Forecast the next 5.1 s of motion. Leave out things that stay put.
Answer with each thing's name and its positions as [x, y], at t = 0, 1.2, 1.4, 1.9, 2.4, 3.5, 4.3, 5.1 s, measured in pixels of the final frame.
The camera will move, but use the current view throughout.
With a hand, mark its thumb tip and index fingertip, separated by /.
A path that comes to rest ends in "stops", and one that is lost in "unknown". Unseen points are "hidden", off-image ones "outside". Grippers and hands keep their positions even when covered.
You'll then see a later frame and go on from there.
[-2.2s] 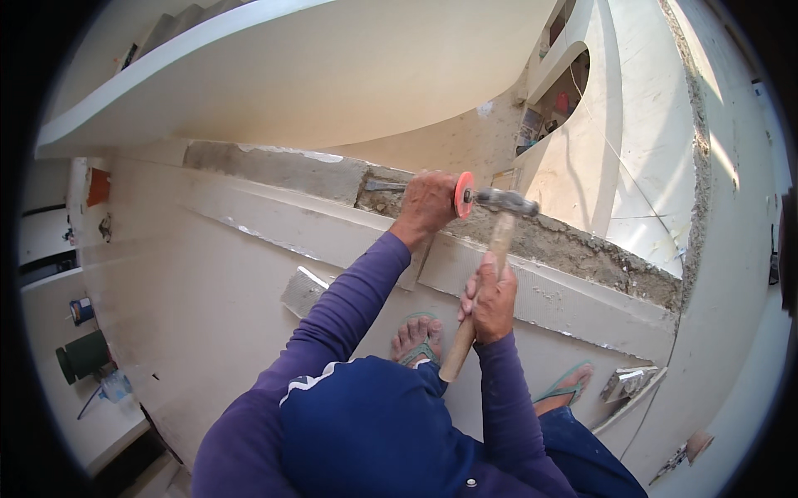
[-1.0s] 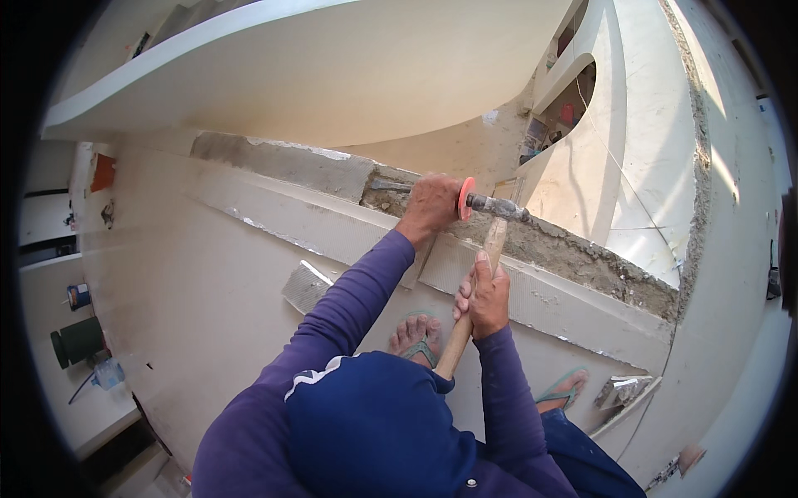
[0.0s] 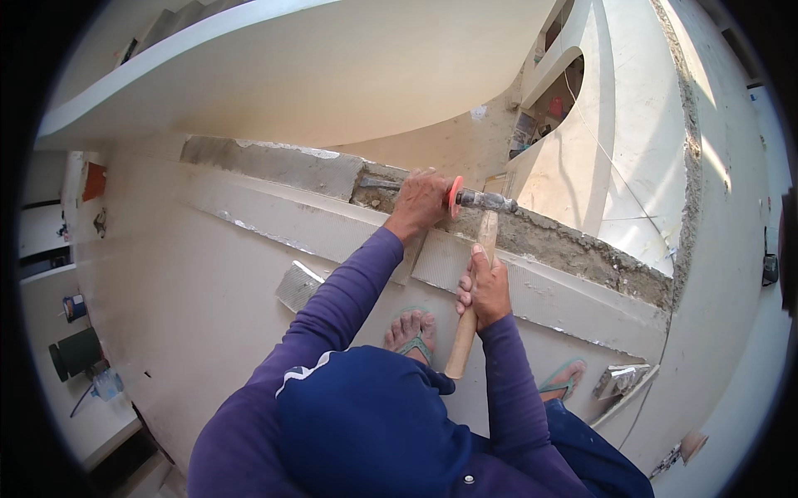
wooden-handled ball-peen hammer: [479, 268] [476, 279] [479, 275] [506, 283] [501, 292] [485, 264] stops
chisel with orange grip and guard: [418, 192] [414, 193] [419, 191] [414, 191] [413, 193] [415, 193] [412, 191] [400, 189]
long mortar-backed tile piece: [301, 168] [301, 168] [301, 168] [301, 168] [301, 168] [301, 168] [301, 168] [282, 164]
left hand: [458, 205]/[450, 196] [451, 208]/[446, 198] [454, 208]/[450, 198] [449, 204]/[448, 196] [446, 205]/[442, 196] [369, 168]/[350, 159] stops
right hand: [478, 244]/[472, 266] [472, 249]/[466, 270] [475, 247]/[466, 267] [499, 258]/[499, 275] [480, 217]/[500, 220] [438, 209]/[447, 198] [439, 205]/[441, 196] [428, 202]/[431, 193]

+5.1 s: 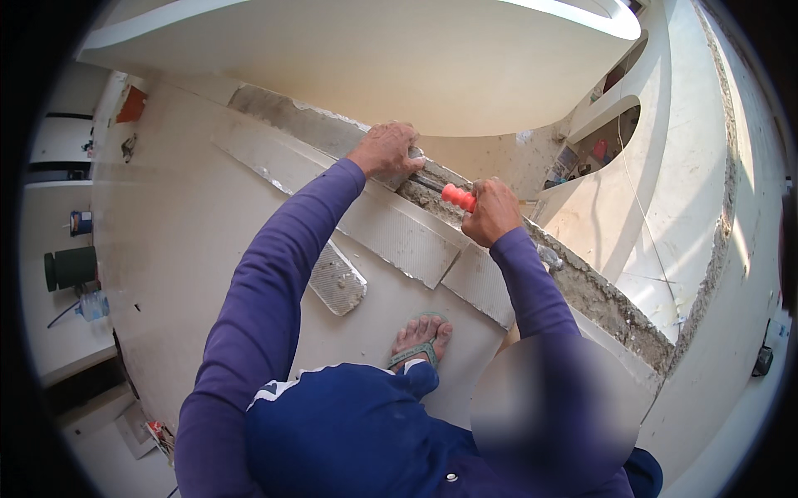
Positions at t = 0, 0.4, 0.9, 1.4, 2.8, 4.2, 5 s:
chisel with orange grip and guard: [450, 193] [449, 191] [440, 191] [428, 185] [414, 194] stops
long mortar-backed tile piece: [342, 137] [343, 137] [344, 136] [346, 138] [337, 132] [273, 125] [240, 168]
left hand: [422, 160]/[406, 148] [426, 157]/[410, 144] [432, 141]/[412, 145] [422, 129]/[403, 143] [399, 109]/[379, 114] [237, 77]/[245, 101] [178, 170]/[190, 173]
right hand: [475, 214]/[479, 206] [470, 211]/[473, 201] [461, 211]/[464, 205] [447, 200]/[455, 196] [433, 218]/[441, 211] stops

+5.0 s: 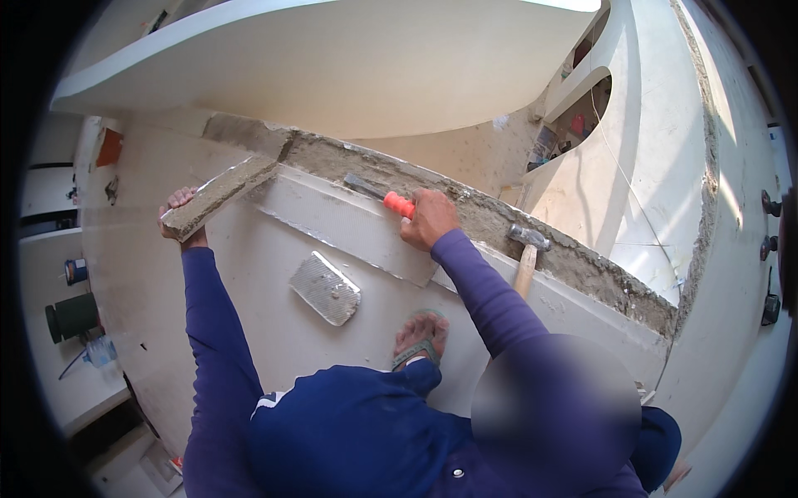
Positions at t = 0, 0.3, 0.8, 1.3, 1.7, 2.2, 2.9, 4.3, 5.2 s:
wooden-handled ball-peen hammer: [520, 286] [520, 286] [520, 286] [520, 286] [520, 286] [520, 286] [577, 313] hidden [220, 446]
chisel with orange grip and guard: [391, 200] [393, 199] [392, 198] [394, 202] [397, 248] [447, 305] [311, 465] hidden [111, 207]
long mortar-backed tile piece: [221, 195] [193, 221] [264, 272] [272, 283] [278, 281] stops
left hand: [162, 207]/[174, 208] [136, 219]/[154, 225] [300, 253]/[284, 263] [312, 287]/[302, 293] [397, 290]/[396, 242] [462, 314]/[466, 295] [317, 462]/[313, 456] [181, 469]/[179, 472] [117, 207]/[123, 199]
right hand: [412, 222]/[418, 212] [412, 217]/[419, 209] [411, 219]/[417, 208] [402, 214]/[417, 220] [420, 265]/[435, 261] [509, 331]/[533, 332] [558, 319]/[563, 340] outside [212, 443]/[223, 457]

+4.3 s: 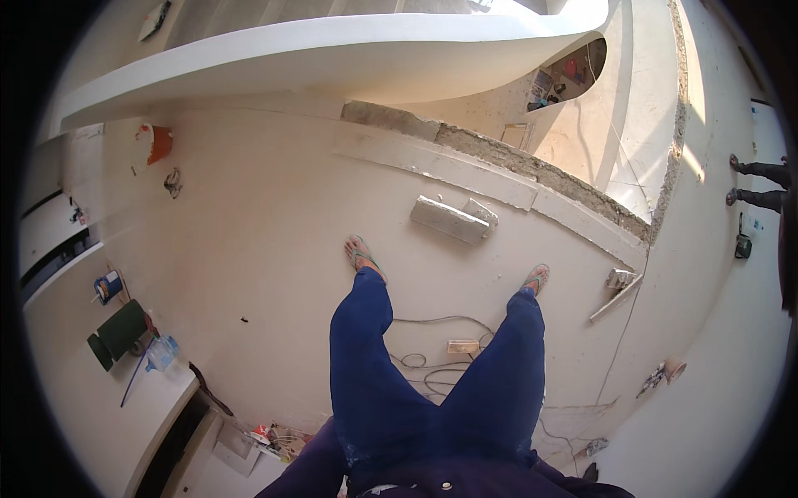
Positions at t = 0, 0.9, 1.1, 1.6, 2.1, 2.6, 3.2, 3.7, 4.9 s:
wooden-handled ball-peen hammer: hidden [413, 346] [417, 302] [436, 188] [477, 171] [500, 191] [495, 193] [511, 198] [518, 197]
chisel with orange grip and guard: hidden [335, 184] [383, 180] [430, 107] [473, 130] [476, 145] stops
left hand: [361, 394]/[356, 400] [355, 184]/[351, 177] [392, 183]/[390, 175] [445, 115]/[445, 115] [487, 145]/[490, 141] [486, 159]/[489, 154] stops
right hand: [516, 425]/[518, 438] [400, 349]/[406, 359] [410, 296]/[413, 307] [430, 188]/[432, 196] [479, 166]/[477, 170] [509, 179]/[504, 184] [505, 176]/[502, 182] [521, 181]/[518, 189] [525, 182]/[520, 187]

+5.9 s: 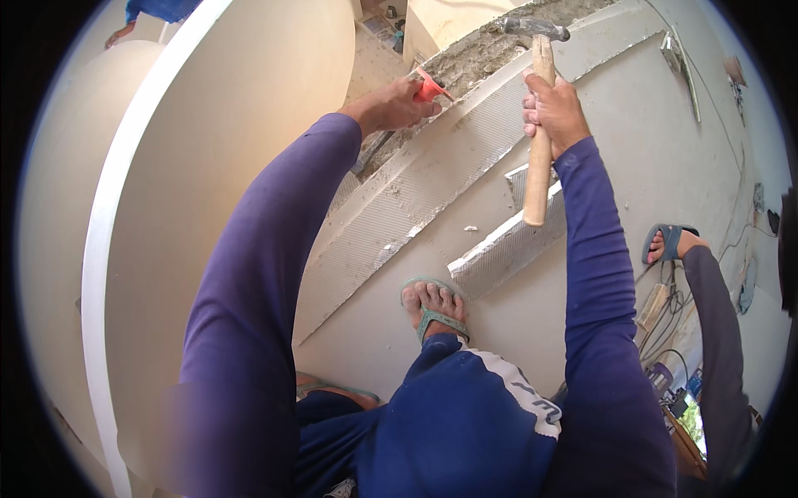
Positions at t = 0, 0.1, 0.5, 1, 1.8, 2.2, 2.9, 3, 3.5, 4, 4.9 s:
wooden-handled ball-peen hammer: [542, 106] [511, 131] [528, 122] [524, 119] [510, 132] [595, 153] [594, 181] [600, 172] stops
left hand: [440, 109]/[419, 110] [438, 110]/[416, 110] [432, 111]/[413, 109] [430, 109]/[414, 107] [428, 113]/[405, 113] [429, 115]/[413, 114] [425, 118]/[416, 109] [431, 116]/[422, 106] [431, 111]/[420, 104] [341, 144]/[320, 156] [343, 143]/[328, 160]
right hand: [504, 87]/[512, 98] [487, 108]/[498, 116] [497, 99]/[508, 102] [483, 104]/[495, 109] [477, 119]/[488, 118] [576, 133]/[580, 134] [594, 129]/[610, 133] [559, 92]/[570, 93] [415, 78]/[430, 72] [415, 87]/[428, 86] [403, 85]/[416, 81]

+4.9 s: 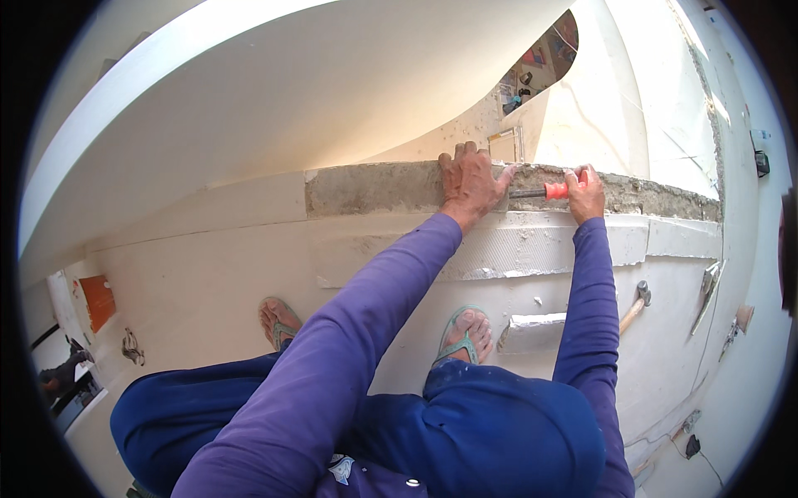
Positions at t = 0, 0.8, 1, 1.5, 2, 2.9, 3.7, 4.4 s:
wooden-handled ball-peen hammer: [627, 319] [627, 319] [627, 319] [627, 319] [627, 319] [627, 319] [617, 327] [644, 291]
chisel with orange grip and guard: [551, 192] [526, 186] [530, 192] [621, 249] [637, 318] [578, 264] [485, 192] [497, 187]
shorter mortar-backed tile piece: [441, 187] [438, 187] [443, 185] [519, 248] [556, 313] [554, 321] stops
left hand: [511, 170]/[482, 167] [515, 167]/[482, 168] [498, 157]/[471, 166] [580, 228]/[543, 233] [580, 328]/[570, 306] [592, 279]/[600, 263] [515, 203]/[516, 197] [516, 196]/[516, 192]
right hand: [567, 170]/[574, 175] [556, 168]/[567, 169] [557, 178]/[567, 182] [648, 259]/[645, 265] [647, 334]/[641, 331] [614, 279]/[632, 264] [613, 327]/[613, 338] [633, 284]/[627, 284]

